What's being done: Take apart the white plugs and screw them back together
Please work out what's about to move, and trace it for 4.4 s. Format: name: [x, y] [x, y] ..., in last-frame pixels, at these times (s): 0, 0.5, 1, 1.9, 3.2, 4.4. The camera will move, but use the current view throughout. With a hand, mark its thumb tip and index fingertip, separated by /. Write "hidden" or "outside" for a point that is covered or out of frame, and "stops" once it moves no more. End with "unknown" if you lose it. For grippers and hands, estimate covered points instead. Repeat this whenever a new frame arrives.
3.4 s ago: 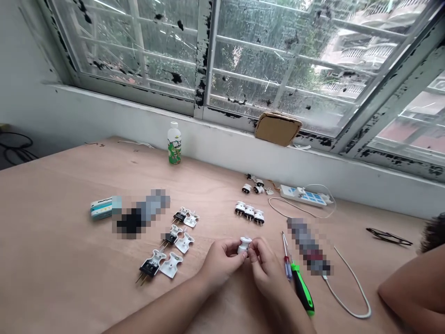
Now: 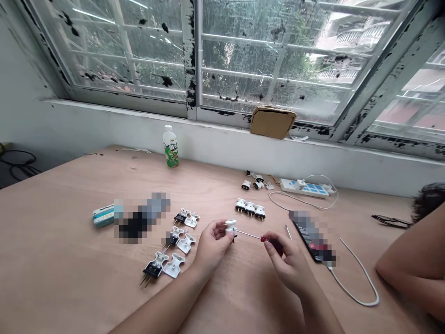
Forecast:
small red and blue screwdriver: [266, 239] [266, 241] [265, 242] [268, 242] [261, 246] [248, 248]
right hand: [267, 242]/[262, 241] [264, 242]/[264, 236] [265, 244]/[266, 235] [267, 240]/[268, 233] [261, 248]/[257, 236] [253, 252]/[253, 266]

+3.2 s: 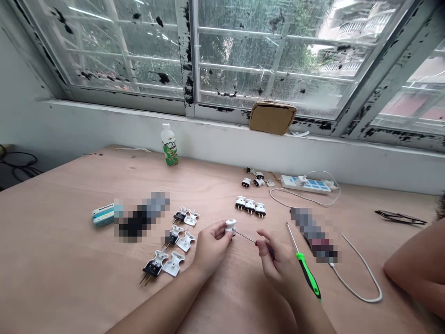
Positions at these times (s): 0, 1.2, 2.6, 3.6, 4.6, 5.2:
white two-pin plug: [230, 227] [229, 226] [233, 225] [243, 237] [229, 199] [229, 199]
small red and blue screwdriver: [260, 244] [247, 246] [245, 247] hidden [280, 240] [280, 240]
left hand: [235, 232]/[232, 220] [232, 231]/[233, 220] [231, 231]/[233, 218] [245, 238]/[238, 225] [229, 193]/[228, 195] [170, 240]/[170, 239]
right hand: [261, 246]/[257, 234] [252, 250]/[252, 264] [246, 253]/[250, 263] [270, 230]/[269, 224] [254, 239]/[247, 245] [251, 243]/[247, 250]

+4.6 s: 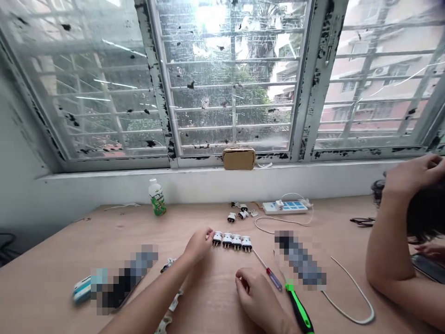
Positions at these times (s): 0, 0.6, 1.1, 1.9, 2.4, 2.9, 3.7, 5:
white plug body with black pin block: [163, 326] [163, 326] outside outside outside outside [194, 318] hidden
white plug cover: [161, 331] [161, 331] [161, 331] outside [212, 324] [223, 321] stops
left hand: [215, 234]/[215, 235] [157, 300]/[158, 299] [141, 333]/[138, 328] outside/[153, 322] outside outside [209, 315]/[209, 292] unknown
right hand: [241, 279]/[236, 287] [240, 284]/[237, 293] [238, 287]/[236, 298] outside outside [154, 330]/[152, 331] [218, 286]/[221, 290] [218, 269]/[219, 270]

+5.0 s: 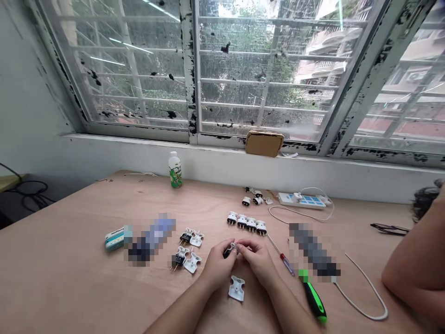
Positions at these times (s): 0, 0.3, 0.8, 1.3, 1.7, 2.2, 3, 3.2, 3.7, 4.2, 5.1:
white plug cover: [236, 289] [236, 289] [236, 289] [236, 289] [238, 286] [239, 282] [236, 279] [237, 278] [239, 274] [239, 274] [244, 257]
right hand: [237, 245]/[235, 246] [237, 244]/[235, 246] [237, 244]/[234, 244] [246, 283]/[244, 292] [242, 277]/[236, 285] [243, 276]/[238, 285] [235, 279]/[226, 273] [235, 278]/[227, 277] [242, 259]/[244, 265] [252, 254]/[248, 260] [241, 261]/[236, 245]

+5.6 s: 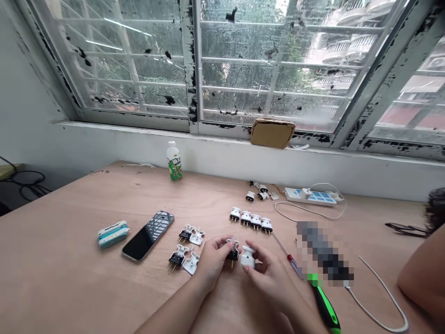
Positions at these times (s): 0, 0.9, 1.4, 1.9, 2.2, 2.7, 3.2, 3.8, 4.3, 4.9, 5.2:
green and black screwdriver: [319, 294] [319, 294] [319, 294] [319, 294] [319, 294] [319, 294] [319, 294] [318, 288] [319, 312] [307, 329] [305, 327]
white plug body with black pin block: [233, 251] [237, 255] [238, 257] [238, 258] [240, 261] [242, 262] [242, 260] [238, 254] [242, 261] [244, 268] [244, 267]
white plug cover: [248, 257] [240, 256] [239, 253] [239, 255] [241, 257] [242, 257] [242, 255] [239, 250] [242, 256] [245, 262] [245, 261]
left hand: [238, 239]/[235, 237] [245, 249]/[248, 245] [243, 247]/[241, 242] [243, 249]/[242, 244] [245, 251]/[246, 249] [246, 252]/[246, 248] [246, 251]/[245, 245] [242, 242]/[239, 239] [247, 253]/[244, 245] [252, 261]/[248, 250] [252, 261]/[248, 250]
right hand: [244, 265]/[243, 242] [241, 267]/[238, 244] [255, 255]/[252, 261] [250, 254]/[248, 261] [245, 257]/[241, 264] [244, 255]/[252, 259] [245, 253]/[254, 254] [313, 287]/[313, 283] [312, 316]/[310, 301] [300, 329]/[296, 324] [299, 327]/[296, 325]

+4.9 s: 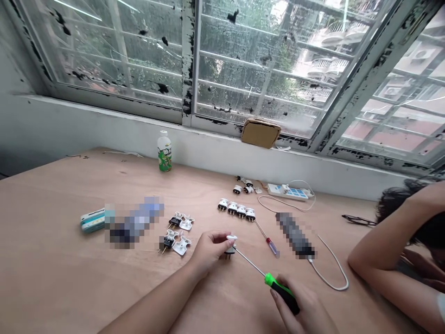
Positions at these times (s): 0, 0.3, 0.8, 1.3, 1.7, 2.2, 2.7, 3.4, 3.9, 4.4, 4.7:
left hand: [238, 241]/[234, 234] [238, 241]/[234, 234] [236, 237]/[233, 233] [240, 249]/[236, 236] [237, 249]/[236, 237] [236, 249]/[236, 237] [233, 249]/[237, 238] [234, 249]/[239, 238] [233, 248]/[238, 236] [234, 247]/[238, 235] [237, 247]/[239, 234]
right hand: [273, 290]/[270, 288] [272, 289]/[270, 290] [272, 288]/[271, 288] [273, 289]/[272, 291] [273, 289]/[272, 288] [273, 289]/[273, 292] [271, 296]/[266, 286] [275, 293]/[274, 278] [274, 292]/[268, 280] stops

